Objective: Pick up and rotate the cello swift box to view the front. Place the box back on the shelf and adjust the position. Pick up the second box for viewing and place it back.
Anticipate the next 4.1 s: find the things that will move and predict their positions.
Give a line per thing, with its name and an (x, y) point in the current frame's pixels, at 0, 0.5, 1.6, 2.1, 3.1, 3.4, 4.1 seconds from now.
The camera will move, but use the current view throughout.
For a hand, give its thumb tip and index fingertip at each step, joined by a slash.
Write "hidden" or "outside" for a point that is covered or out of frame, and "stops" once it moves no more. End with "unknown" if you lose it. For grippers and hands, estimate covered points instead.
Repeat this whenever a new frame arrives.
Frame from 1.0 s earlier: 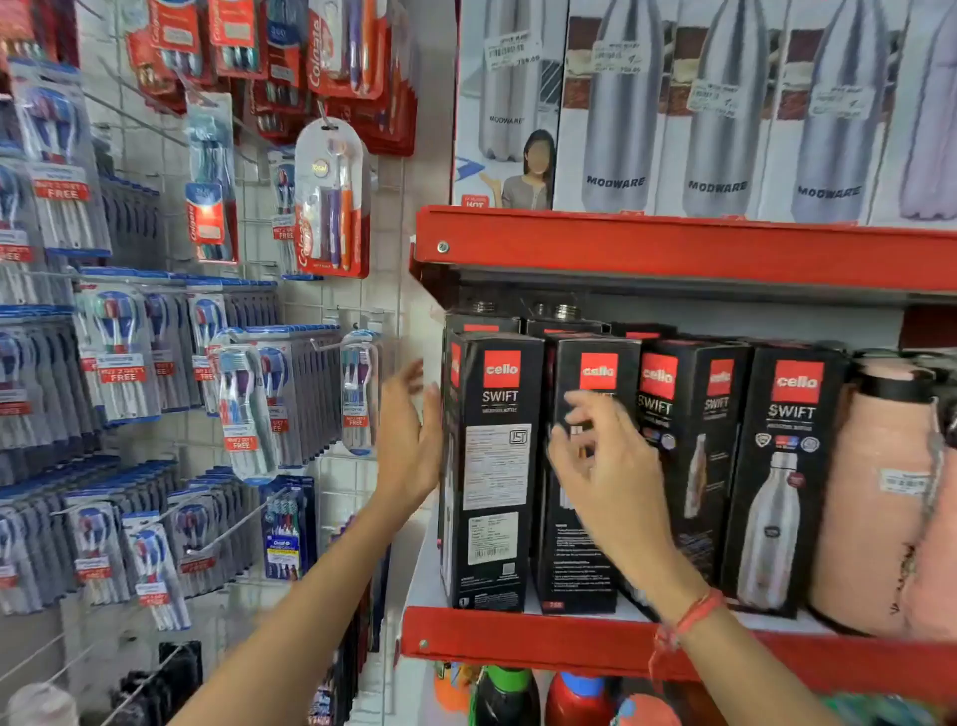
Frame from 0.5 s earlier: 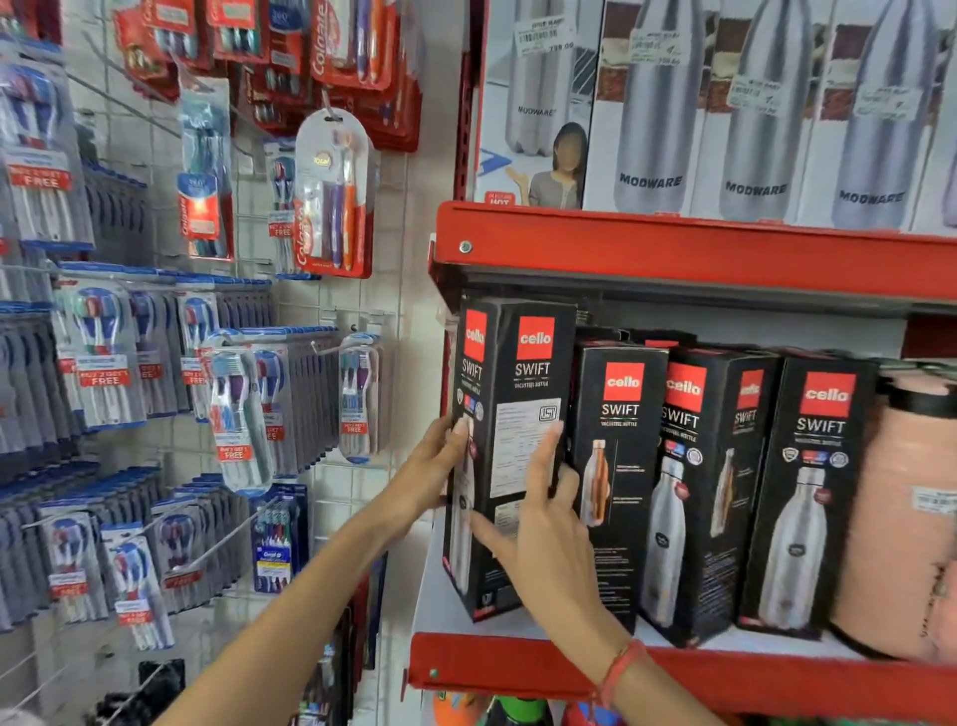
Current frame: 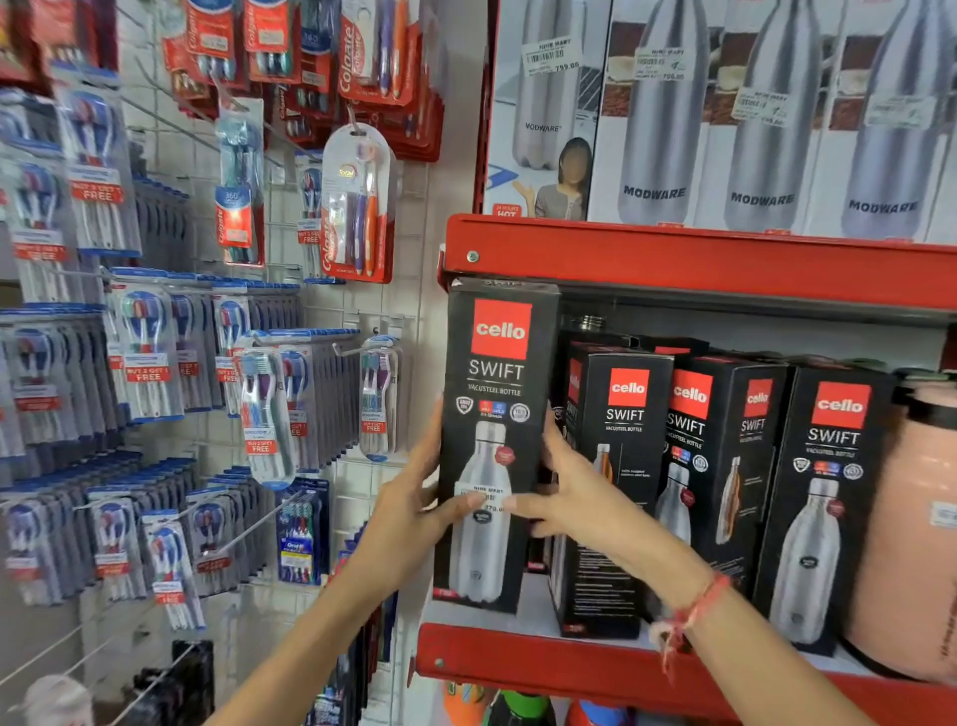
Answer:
black Cello Swift bottle box: (493, 446) (493, 480) stops
black Cello Swift bottle box: (613, 486) (613, 486) (643, 514) (613, 476) (598, 489) stops
black Cello Swift bottle box: (715, 486) (715, 486) (715, 486) (715, 486) (719, 499) (783, 499) (729, 499)
left hand: (483, 496)/(446, 398) (490, 513)/(452, 430) (635, 586)/(585, 414) unknown
right hand: (500, 501)/(535, 387) (502, 517)/(534, 426) (672, 543)/(751, 409) (637, 476)/(669, 379) (686, 493)/(785, 431) (802, 509)/(849, 387) (742, 493)/(742, 419)

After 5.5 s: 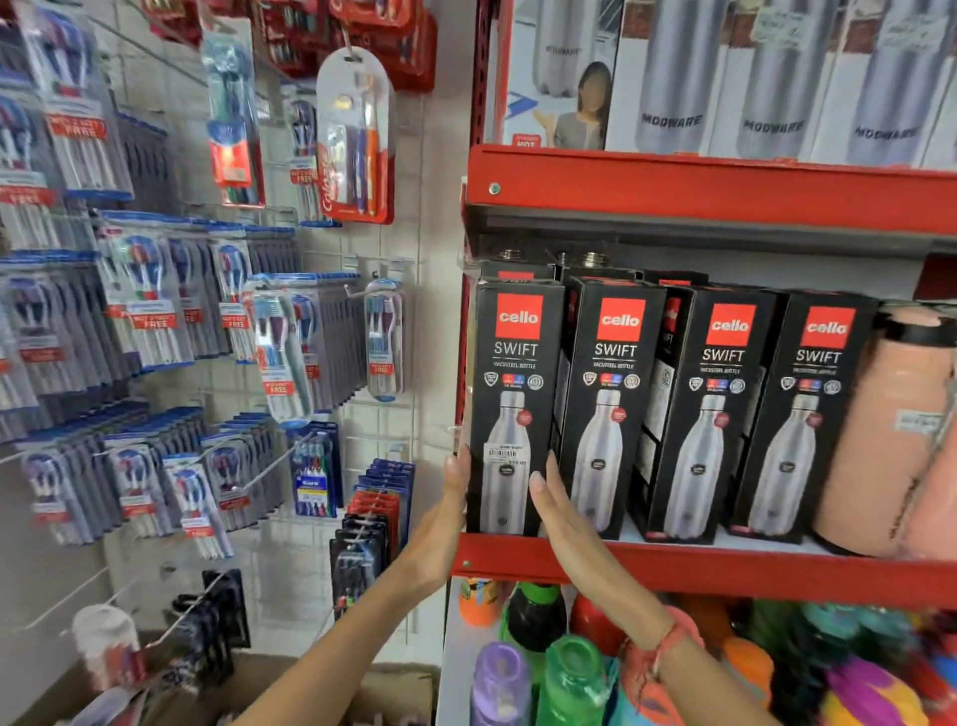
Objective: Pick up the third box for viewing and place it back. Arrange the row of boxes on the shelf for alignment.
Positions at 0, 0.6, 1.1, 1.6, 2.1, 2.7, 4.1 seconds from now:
black Cello Swift bottle box: (706, 415) (706, 415) (706, 415) (706, 415) (708, 412) (713, 419) (726, 419)
left hand: (453, 454)/(473, 430) (573, 481)/(567, 457) (561, 483)/(538, 486) (565, 483)/(580, 506) (695, 487)/(678, 489) (698, 512)/(682, 539) (802, 498)/(799, 538)
right hand: (534, 472)/(546, 443) (636, 478)/(635, 462) (661, 476)/(620, 492) (673, 477)/(615, 488) (731, 489)/(720, 482) (740, 506)/(714, 494) (838, 506)/(795, 509)

